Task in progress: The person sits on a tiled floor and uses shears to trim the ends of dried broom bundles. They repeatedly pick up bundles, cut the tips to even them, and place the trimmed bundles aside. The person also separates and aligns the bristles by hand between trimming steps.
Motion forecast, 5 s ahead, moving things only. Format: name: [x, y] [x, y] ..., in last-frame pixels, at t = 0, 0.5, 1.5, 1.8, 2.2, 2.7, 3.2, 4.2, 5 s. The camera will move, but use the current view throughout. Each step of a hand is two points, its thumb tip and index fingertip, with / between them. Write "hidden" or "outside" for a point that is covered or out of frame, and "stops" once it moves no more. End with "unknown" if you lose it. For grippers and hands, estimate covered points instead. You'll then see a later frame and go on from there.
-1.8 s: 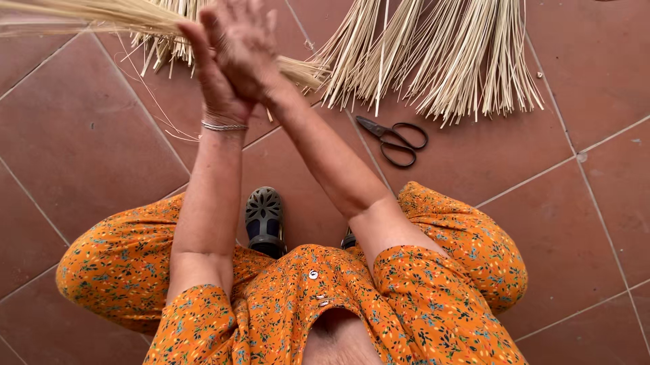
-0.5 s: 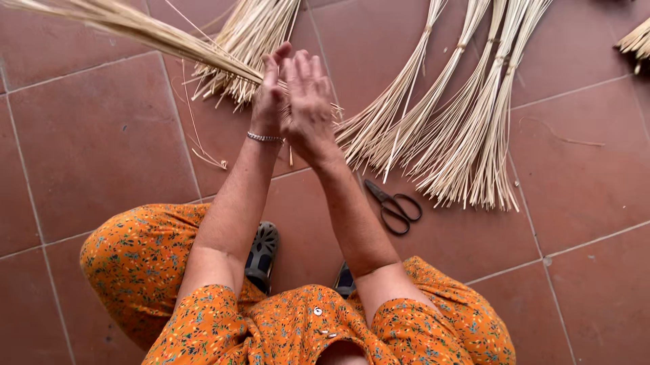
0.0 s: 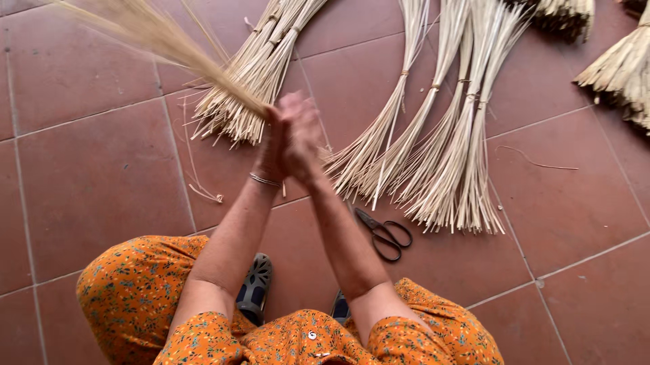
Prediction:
bundle of dried straw strips: [203, 66] [192, 72] [221, 89] [215, 104] [236, 91] [315, 109] [345, 124] [335, 132] [348, 128]
left hand: [263, 110]/[289, 90] [261, 114]/[278, 95] [260, 126]/[285, 102] [255, 132]/[277, 105] [269, 129]/[289, 111] [320, 137]/[337, 134] [330, 149]/[338, 162] [323, 145]/[327, 155] [328, 146]/[324, 151]
right hand: [279, 122]/[281, 94] [275, 129]/[281, 104] [274, 124]/[275, 100] [256, 132]/[258, 106] [273, 129]/[276, 106] [344, 122]/[353, 112] [348, 118]/[343, 107] [346, 127]/[347, 122] [364, 129]/[364, 123]

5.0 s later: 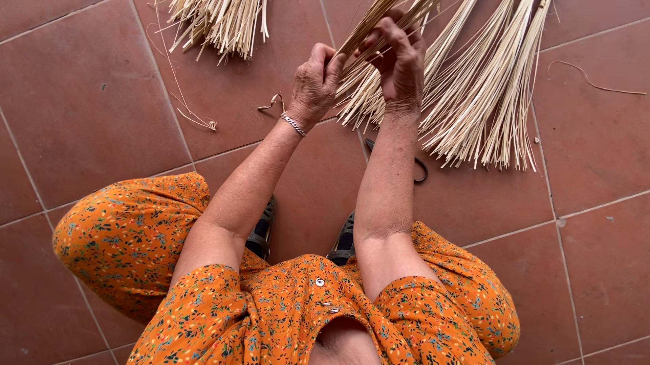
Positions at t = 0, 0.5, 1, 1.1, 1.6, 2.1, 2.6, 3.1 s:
bundle of dried straw strips: [368, 25] [360, 26] [356, 25] [361, 28] [357, 32] [338, 26] [349, 27] [351, 27]
left hand: [341, 53]/[335, 60] [331, 61]/[325, 67] [336, 59]/[330, 66] [333, 58]/[330, 67] [343, 66]/[341, 65] [333, 61]/[328, 62] [337, 66]/[333, 68] [330, 67]/[330, 70]
right hand: [389, 27]/[389, 18] [425, 27]/[423, 8] [384, 29]/[399, 13] [378, 29]/[387, 19] [382, 26]/[382, 16] [374, 33]/[369, 44] [380, 21]/[374, 26] [415, 20]/[414, 11]

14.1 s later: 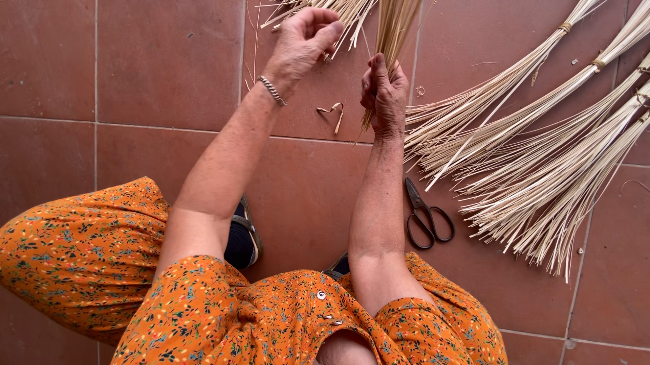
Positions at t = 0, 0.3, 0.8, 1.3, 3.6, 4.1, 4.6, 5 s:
bundle of dried straw strips: [394, 28] [377, 25] [364, 35] [443, 23] [474, 74] [406, 91] [449, 131] [484, 190]
thin knotted straw strand: hidden hidden hidden hidden [287, 111] [287, 111] [287, 111] [339, 124]
left hand: [342, 22]/[340, 15] [337, 1]/[342, 4] outside/[323, 5] outside unknown
right hand: [382, 58]/[371, 66] [370, 60]/[362, 69] [357, 59]/[352, 67] [419, 46]/[408, 50] [428, 129]/[432, 134] [383, 111]/[378, 111] [405, 155]/[399, 157] [431, 196]/[424, 196]

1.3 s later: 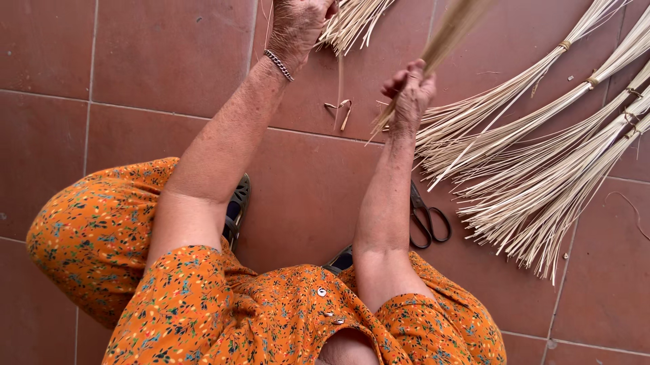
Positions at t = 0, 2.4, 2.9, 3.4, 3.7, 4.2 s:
bundle of dried straw strips: [449, 32] [473, 85] [409, 95] [448, 138] [478, 197] [463, 233]
thin knotted straw strand: hidden [290, 107] [290, 107] [290, 107] [343, 124] [389, 189]
right hand: [424, 53]/[412, 56] [425, 135]/[429, 140] [386, 114]/[380, 113] [404, 158]/[398, 160] [426, 200]/[419, 200] [414, 230]/[411, 228]

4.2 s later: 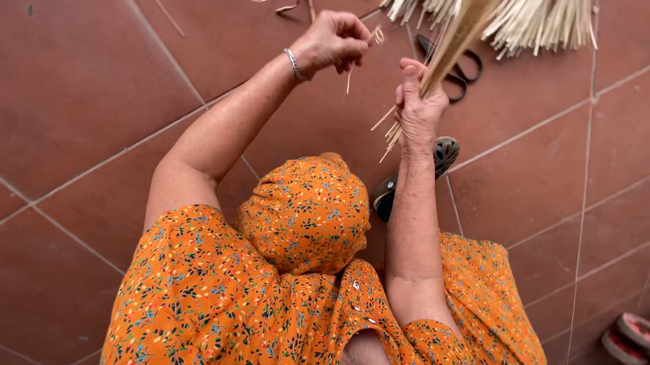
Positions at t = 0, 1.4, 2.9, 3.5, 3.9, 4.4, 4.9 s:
bundle of dried straw strips: [462, 32] outside outside outside outside outside outside
thin knotted straw strand: [370, 41] outside hidden outside outside outside outside
left hand: [364, 44]/[366, 43] outside outside outside outside outside outside
right hand: [410, 69]/[404, 68] outside outside outside outside outside outside

